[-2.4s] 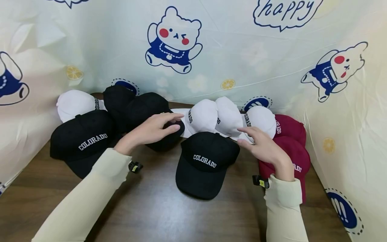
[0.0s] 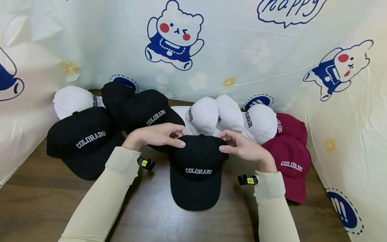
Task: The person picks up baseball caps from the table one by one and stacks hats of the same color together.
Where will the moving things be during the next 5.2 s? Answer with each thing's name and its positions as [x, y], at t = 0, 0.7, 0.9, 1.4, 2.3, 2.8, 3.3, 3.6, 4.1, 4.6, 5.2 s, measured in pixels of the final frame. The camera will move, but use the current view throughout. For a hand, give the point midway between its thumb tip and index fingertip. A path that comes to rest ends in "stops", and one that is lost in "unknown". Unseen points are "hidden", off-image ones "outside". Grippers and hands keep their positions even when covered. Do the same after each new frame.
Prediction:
black COLORADO baseball cap: [151, 113] [151, 113] [151, 113] [151, 113] [151, 113] [151, 113] [154, 120] [156, 119] [149, 107] hidden [188, 143]
left hand: [179, 144] [175, 142] [175, 141] [173, 135] [125, 94] [123, 100] [127, 106] [128, 105] [118, 87] [124, 88] [164, 112]
right hand: [212, 146] [207, 145] [207, 144] [209, 141] [213, 126] [197, 131] [196, 131] [203, 127] [206, 126] [208, 122] [213, 122]

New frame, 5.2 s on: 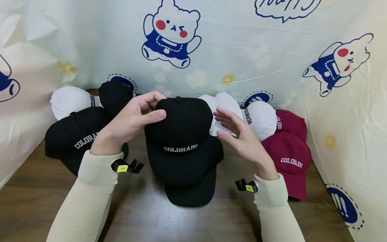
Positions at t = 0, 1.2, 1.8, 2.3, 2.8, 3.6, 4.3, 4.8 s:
black COLORADO baseball cap: [180, 141] [190, 164] [192, 168] [192, 166] [192, 163] stops
left hand: [161, 111] [179, 133] [176, 138] [176, 135] [177, 135] [177, 134] [172, 132] [162, 116]
right hand: [212, 120] [206, 140] [207, 142] [206, 141] [207, 138] [206, 138] [209, 137] [210, 125]

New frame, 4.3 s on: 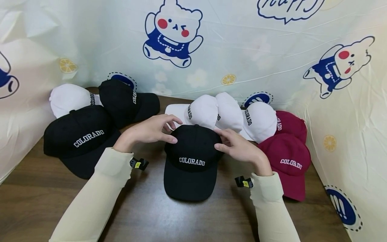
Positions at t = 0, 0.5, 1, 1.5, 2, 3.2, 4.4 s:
black COLORADO baseball cap: [126, 102] [126, 102] [126, 102] [126, 102] [130, 102] [135, 95] [163, 113]
left hand: [173, 132] [163, 116] [135, 94] [110, 89] [99, 91] [113, 82] [131, 96]
right hand: [210, 138] [211, 125] [202, 114] [199, 117] [191, 120] [192, 119] [198, 114]

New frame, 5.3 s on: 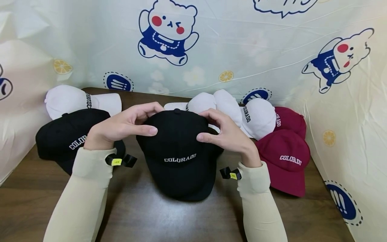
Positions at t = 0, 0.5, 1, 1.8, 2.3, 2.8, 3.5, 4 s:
black COLORADO baseball cap: [180, 153] [187, 157] [192, 162] stops
left hand: [155, 125] [166, 127] [177, 133] [174, 135] [172, 135] stops
right hand: [190, 128] [202, 138] [207, 143] [212, 145] [211, 145] [210, 143] stops

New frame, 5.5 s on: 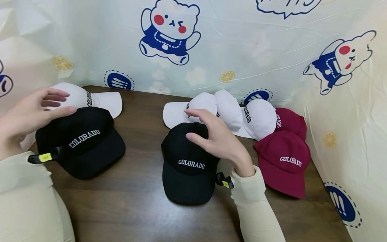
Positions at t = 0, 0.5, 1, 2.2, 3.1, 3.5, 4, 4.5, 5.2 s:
black COLORADO baseball cap: [83, 142] [82, 142] [88, 142] [113, 130] [146, 155] [160, 158] [175, 163] [188, 168] [193, 165]
left hand: [67, 101] [54, 113] [57, 120] [90, 108] [126, 129] [140, 127] [157, 133] [159, 141] [172, 132]
right hand: [181, 124] [163, 133] [162, 136] [172, 126] [172, 127] [177, 138] [187, 144] [201, 144] [210, 140]

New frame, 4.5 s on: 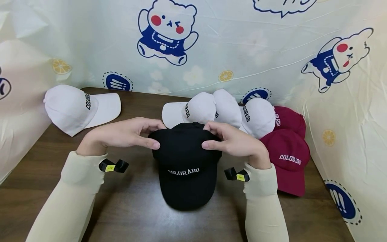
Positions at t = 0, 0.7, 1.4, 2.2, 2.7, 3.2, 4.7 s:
black COLORADO baseball cap: [186, 168] [192, 165] [192, 165] [193, 163] [192, 164] stops
left hand: [158, 142] [171, 132] [171, 135] [173, 133] [172, 133] [172, 134] [165, 122]
right hand: [200, 144] [209, 140] [211, 141] [214, 143] [213, 142] [212, 143] [214, 115]

